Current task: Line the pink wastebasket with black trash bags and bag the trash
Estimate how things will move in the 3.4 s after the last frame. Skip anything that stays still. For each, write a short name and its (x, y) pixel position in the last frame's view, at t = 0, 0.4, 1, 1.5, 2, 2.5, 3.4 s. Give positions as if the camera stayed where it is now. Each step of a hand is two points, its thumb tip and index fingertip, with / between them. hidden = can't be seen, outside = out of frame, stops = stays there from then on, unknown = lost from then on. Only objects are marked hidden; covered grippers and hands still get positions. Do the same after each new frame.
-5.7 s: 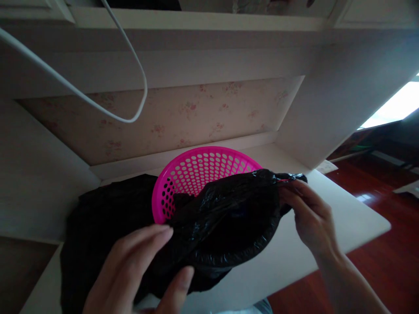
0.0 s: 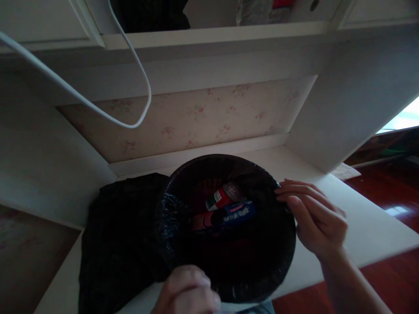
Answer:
pink plastic wastebasket: (219, 225) (226, 221) (222, 215) (224, 221) (224, 219) (229, 217) (233, 212)
black trash bag with rubbish: (226, 229) (229, 221) (222, 215) (222, 227) (223, 226) (229, 220) (234, 215)

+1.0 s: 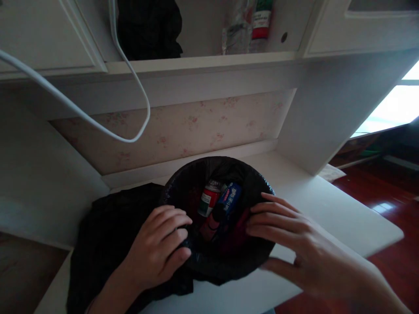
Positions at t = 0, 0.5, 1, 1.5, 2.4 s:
pink plastic wastebasket: (219, 220) (221, 225) (221, 224) (226, 221) (229, 217)
black trash bag with rubbish: (219, 220) (219, 232) (221, 231) (226, 225) (230, 219)
left hand: (190, 249)/(187, 242) (209, 271)/(193, 270) (208, 277)/(200, 260) (220, 280)/(227, 265) (209, 256)/(221, 243)
right hand: (254, 267)/(245, 237) (241, 302)/(264, 270) (269, 301)/(262, 244) (241, 297)/(267, 265) (239, 249)/(243, 268)

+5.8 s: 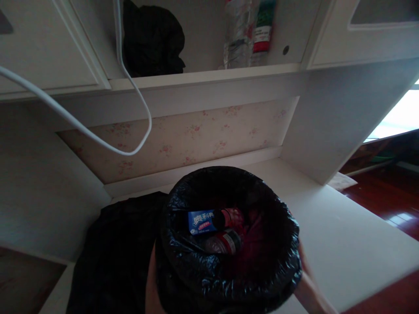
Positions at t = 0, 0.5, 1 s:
black trash bag with rubbish: (228, 240) (224, 231) (225, 235)
right hand: (278, 253)/(280, 220) (273, 197)/(266, 173) (274, 187)/(258, 160)

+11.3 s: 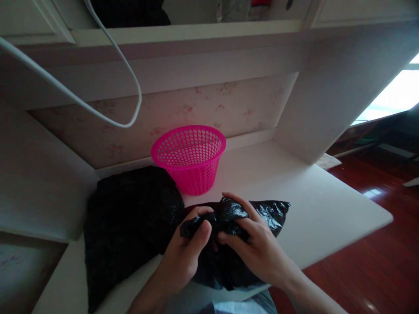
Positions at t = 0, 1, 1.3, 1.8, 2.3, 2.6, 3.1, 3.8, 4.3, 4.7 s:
black trash bag with rubbish: (228, 242) (219, 231) (220, 233) (221, 233) (220, 232) (218, 232) (217, 233) (215, 240) (213, 241) (221, 232)
left hand: (208, 216)/(215, 215) (171, 205)/(177, 212) (211, 230)/(205, 214) (213, 220)/(218, 222) (218, 251)/(243, 237) (220, 252)/(244, 242) (221, 243)/(238, 238) (193, 220)/(200, 211) (176, 193)/(181, 214) (213, 213)/(222, 209)
right hand: (216, 238)/(218, 233) (258, 223)/(250, 228) (213, 230)/(206, 237) (210, 254)/(212, 210) (209, 239)/(200, 217) (209, 232)/(201, 222) (209, 243)/(203, 226) (224, 219)/(214, 223) (242, 206)/(235, 224) (220, 219)/(212, 210)

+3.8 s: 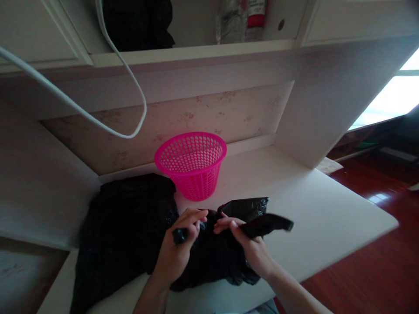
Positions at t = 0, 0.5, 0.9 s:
black trash bag with rubbish: (217, 246) (216, 247) (224, 237)
left hand: (196, 225)/(203, 216) (179, 198)/(184, 220) (216, 217)/(224, 214)
right hand: (227, 224)/(216, 228) (244, 211)/(237, 230) (222, 225)/(215, 215)

